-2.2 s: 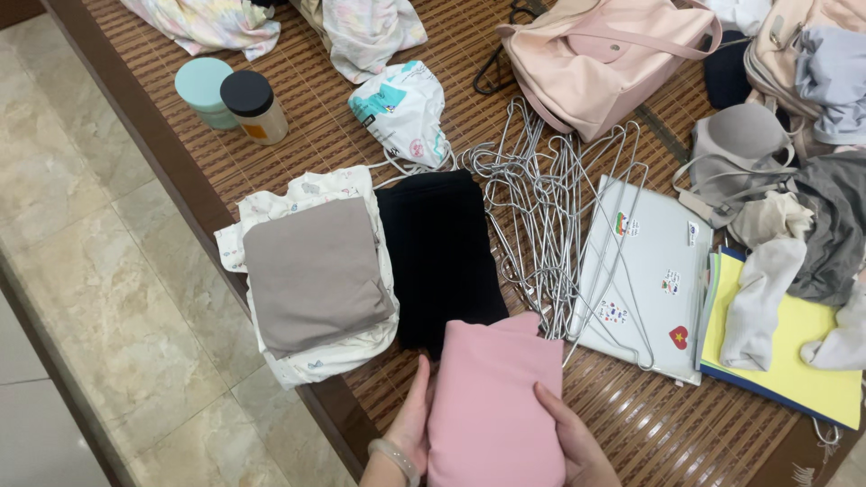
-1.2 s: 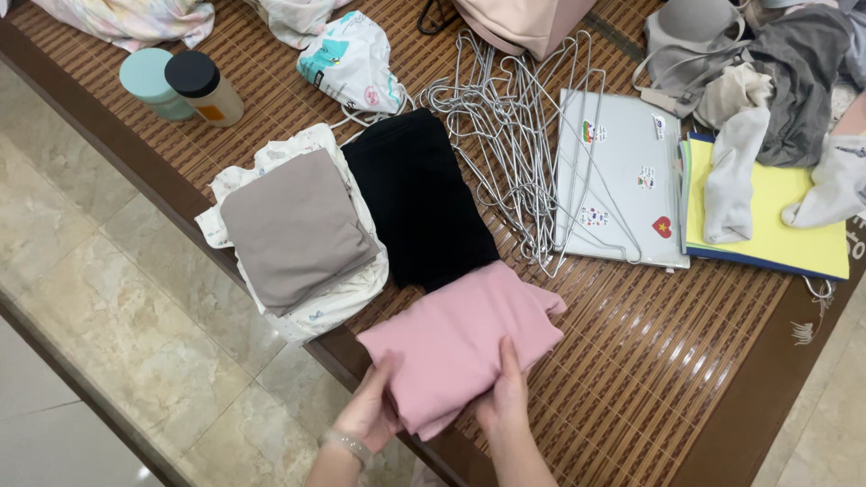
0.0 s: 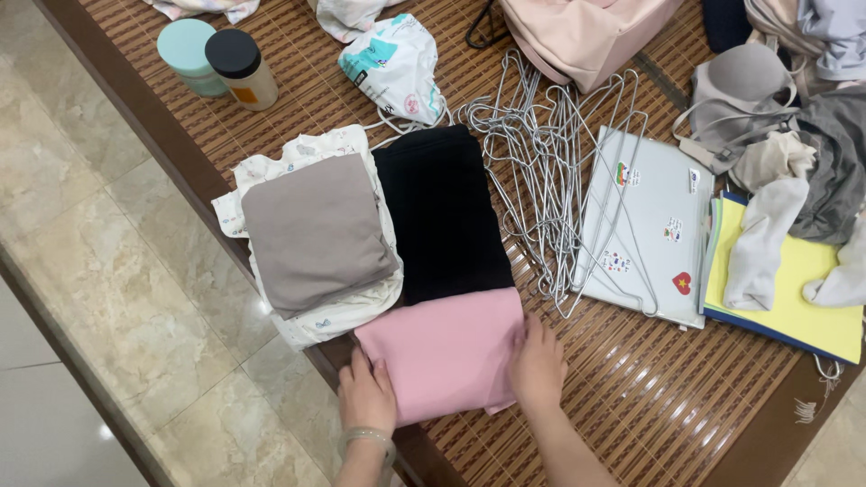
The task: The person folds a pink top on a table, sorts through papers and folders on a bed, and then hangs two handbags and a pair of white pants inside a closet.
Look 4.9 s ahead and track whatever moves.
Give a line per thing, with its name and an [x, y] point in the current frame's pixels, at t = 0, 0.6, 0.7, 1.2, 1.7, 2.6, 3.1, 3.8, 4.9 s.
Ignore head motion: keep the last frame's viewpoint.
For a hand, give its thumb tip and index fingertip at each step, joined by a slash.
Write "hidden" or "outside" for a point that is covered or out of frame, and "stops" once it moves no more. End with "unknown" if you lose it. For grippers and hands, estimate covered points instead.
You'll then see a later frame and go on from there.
folded pink top: [444, 354] [457, 348] [460, 355] [354, 388] stops
left hand: [378, 363]/[353, 346] [460, 388]/[423, 323] [458, 377]/[421, 314] [244, 185]/[207, 112] outside outside outside outside outside
right hand: [518, 343]/[529, 319] [500, 350]/[498, 306] [507, 331]/[503, 305] [287, 156]/[288, 139] outside outside outside outside outside

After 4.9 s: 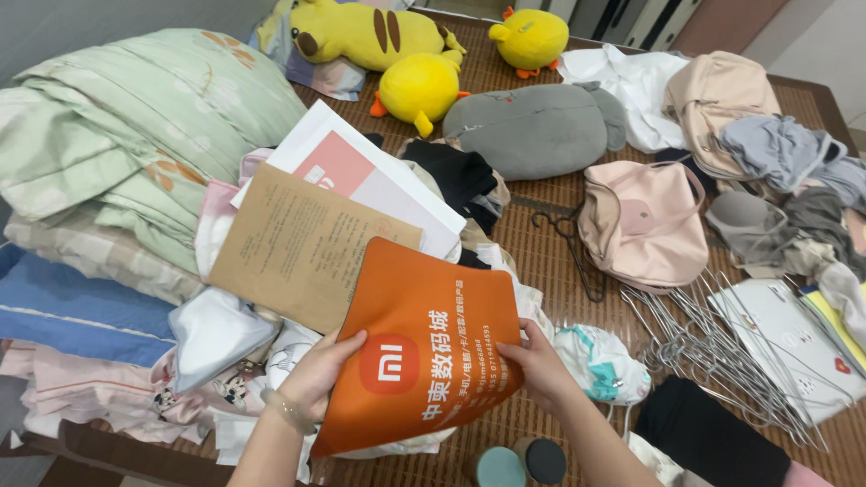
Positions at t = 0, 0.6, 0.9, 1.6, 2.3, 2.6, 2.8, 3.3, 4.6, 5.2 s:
orange Mi mouse pad with black back: [426, 345] [281, 296] [278, 261] [313, 227] [325, 227] [322, 227] [327, 222] [331, 224] [157, 349] [157, 349]
brown paper envelope: [309, 250] [309, 250] [309, 250] [265, 170] [277, 173] [277, 175] [280, 174] [302, 173] [299, 245] [299, 245]
pink book with white papers inside: [352, 173] [352, 173] [352, 173] [284, 149] [284, 150] [285, 151] [283, 153] [303, 154] [316, 195] [316, 195]
white stapled document: hidden hidden hidden [249, 271] [249, 271] [249, 271] [269, 249] [292, 283] [358, 240] [407, 205]
left hand: [360, 333]/[378, 322] [245, 322]/[260, 306] [285, 296]/[273, 297] [303, 270]/[298, 274] [322, 270]/[278, 309] [313, 272]/[285, 303] [314, 257]/[292, 273] [297, 262]/[307, 262] [331, 262]/[268, 235] [467, 273]/[409, 212]
right hand: [499, 342]/[500, 324] [371, 241]/[372, 220] [351, 234]/[365, 196] [402, 201]/[410, 197] [412, 208]/[432, 189] [409, 208]/[429, 182] [408, 208]/[427, 182] [421, 210]/[434, 206] [423, 211]/[412, 199] [481, 205]/[469, 192]

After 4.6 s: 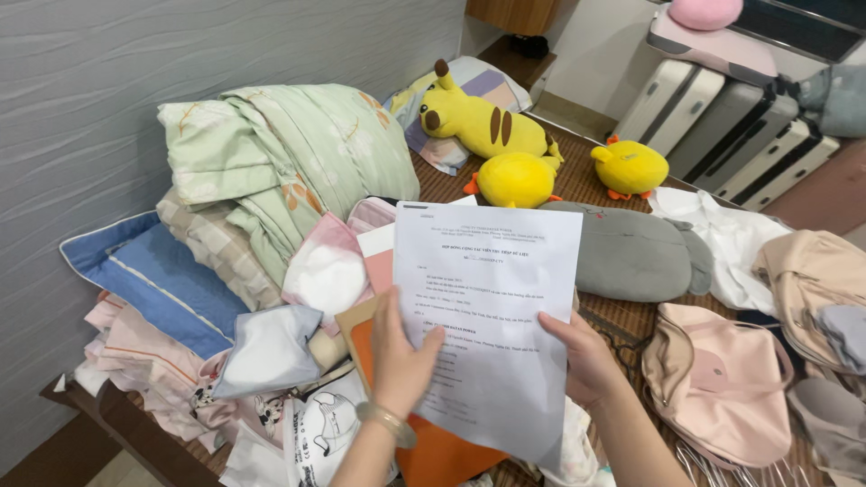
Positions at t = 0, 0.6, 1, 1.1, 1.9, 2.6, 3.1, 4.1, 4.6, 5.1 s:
orange Mi mouse pad with black back: [419, 426] [419, 426] [419, 426] [419, 426] [486, 366] [506, 360] [521, 351] [487, 349] [486, 349] [479, 350]
brown paper envelope: [355, 322] [355, 322] [355, 322] [355, 322] [355, 322] [355, 322] [429, 301] [409, 292] stops
pink book with white papers inside: [379, 260] [379, 260] [379, 260] [379, 260] [379, 260] [379, 260] [463, 260] [440, 248] stops
white stapled document: [484, 325] [551, 309] [563, 315] [573, 338] [581, 376] [651, 300] [622, 289] [605, 217] [538, 271] [530, 257]
left hand: [438, 333]/[391, 290] [581, 392]/[531, 312] [601, 362]/[548, 303] [555, 337]/[529, 311] [500, 374]/[451, 343] [525, 337]/[459, 306] [526, 326]/[468, 288] [484, 326]/[426, 279] [488, 326]/[426, 279] [480, 328]/[424, 280]
right hand: [544, 314]/[528, 297] [604, 327]/[591, 310] [611, 361]/[556, 338] [606, 344]/[557, 328] [620, 389]/[629, 372] [685, 337]/[691, 324] [662, 320]/[665, 306] [641, 231]/[640, 211] [553, 267]/[550, 247] [564, 239]/[552, 219]

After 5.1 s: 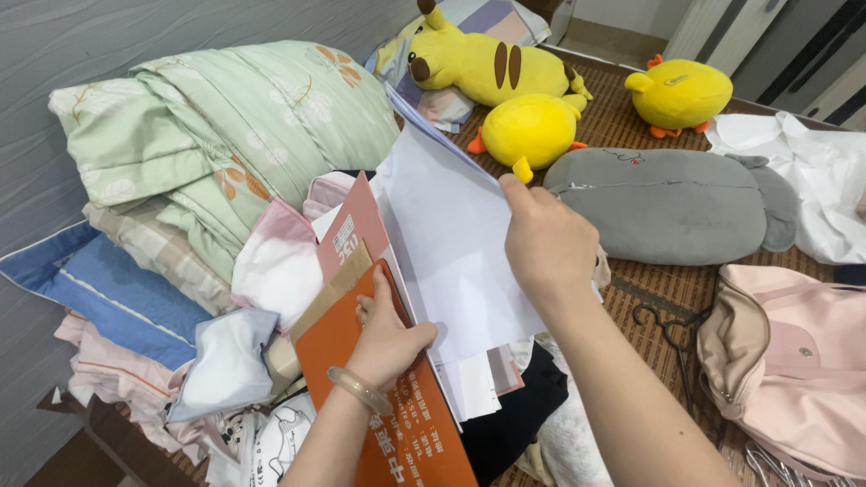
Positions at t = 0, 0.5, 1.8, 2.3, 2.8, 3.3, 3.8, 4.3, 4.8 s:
orange Mi mouse pad with black back: [379, 386] [385, 397] [356, 418] [352, 410] [403, 406] [403, 402] [407, 398] [418, 327] [419, 308]
brown paper envelope: [329, 295] [332, 299] hidden [311, 303] [346, 301] [347, 305] [354, 299] [368, 227] [422, 422]
pink book with white papers inside: [359, 237] [365, 242] [376, 284] [362, 268] [393, 252] [395, 249] [405, 249] [382, 201] [383, 201]
white stapled document: [457, 243] [534, 182] [514, 212] [427, 312] hidden hidden hidden hidden hidden
left hand: [435, 329]/[370, 273] [450, 329]/[377, 275] [365, 349]/[334, 269] [370, 349]/[333, 279] [471, 332]/[410, 284] [372, 416]/[306, 401] [366, 390]/[315, 393] [367, 320]/[327, 308] [356, 320]/[356, 307]
right hand: [523, 207]/[506, 180] [616, 178]/[605, 150] [585, 227]/[584, 195] [453, 300]/[455, 275] [473, 301]/[496, 292] [460, 355]/[508, 288] [464, 405]/[490, 379] [478, 293]/[495, 296] [487, 275]/[496, 282]

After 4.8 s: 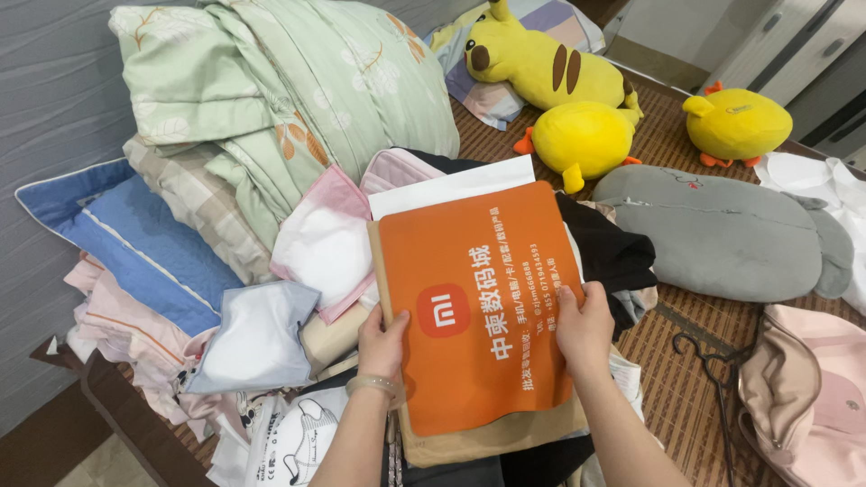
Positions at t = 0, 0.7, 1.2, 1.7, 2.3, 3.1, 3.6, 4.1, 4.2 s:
orange Mi mouse pad with black back: [480, 308] [486, 316] [487, 317] [334, 173] [276, 128] [270, 132] [261, 129] [222, 125] [223, 121]
brown paper envelope: [480, 436] [496, 452] [366, 235] [194, 283] [198, 200] [184, 203] [171, 204] [120, 187] [121, 186]
pink book with white papers inside: [453, 187] [460, 184] [487, 154] [400, 32] [361, 42] [352, 47] [346, 52] [314, 44] [315, 39]
left hand: [405, 310]/[402, 295] [409, 313]/[398, 313] [387, 278]/[388, 273] [250, 99]/[262, 107] [242, 138]/[247, 112] [273, 152]/[257, 115] [259, 151]/[240, 119] [290, 184]/[251, 123] [293, 195]/[252, 125]
right hand: [563, 285]/[570, 295] [543, 330]/[556, 314] [608, 332]/[581, 322] [425, 226]/[422, 213] [297, 177]/[297, 170] [285, 188]/[318, 185] [389, 222]/[407, 208] [418, 266]/[437, 248] [391, 264]/[409, 248]

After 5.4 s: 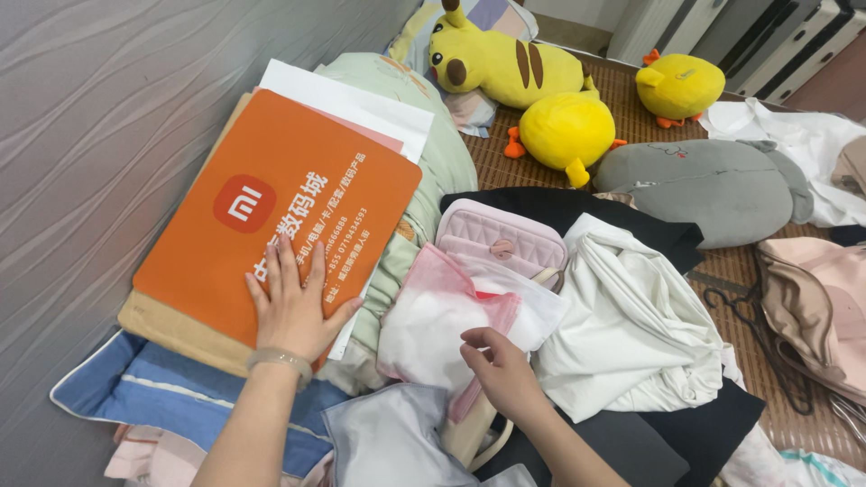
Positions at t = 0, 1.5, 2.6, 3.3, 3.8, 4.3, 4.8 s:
orange Mi mouse pad with black back: [280, 227] [316, 162] [333, 145] [357, 126] stops
brown paper envelope: [183, 335] [145, 224] [221, 186] [261, 197] stops
pink book with white papers inside: [355, 115] [407, 32] [413, 86] [423, 66] stops
pink quilted handbag with chain strap: [501, 243] [501, 243] [488, 241] [618, 158] hidden hidden hidden
left hand: [360, 302]/[314, 239] [327, 231]/[254, 203] [358, 196]/[322, 155] [488, 248]/[431, 185] [723, 109]/outside [639, 285]/[550, 198] [786, 179]/[737, 168]
right hand: [462, 349]/[463, 337] [367, 205]/[366, 191] [495, 252]/[510, 218] [589, 192]/[632, 149] unknown

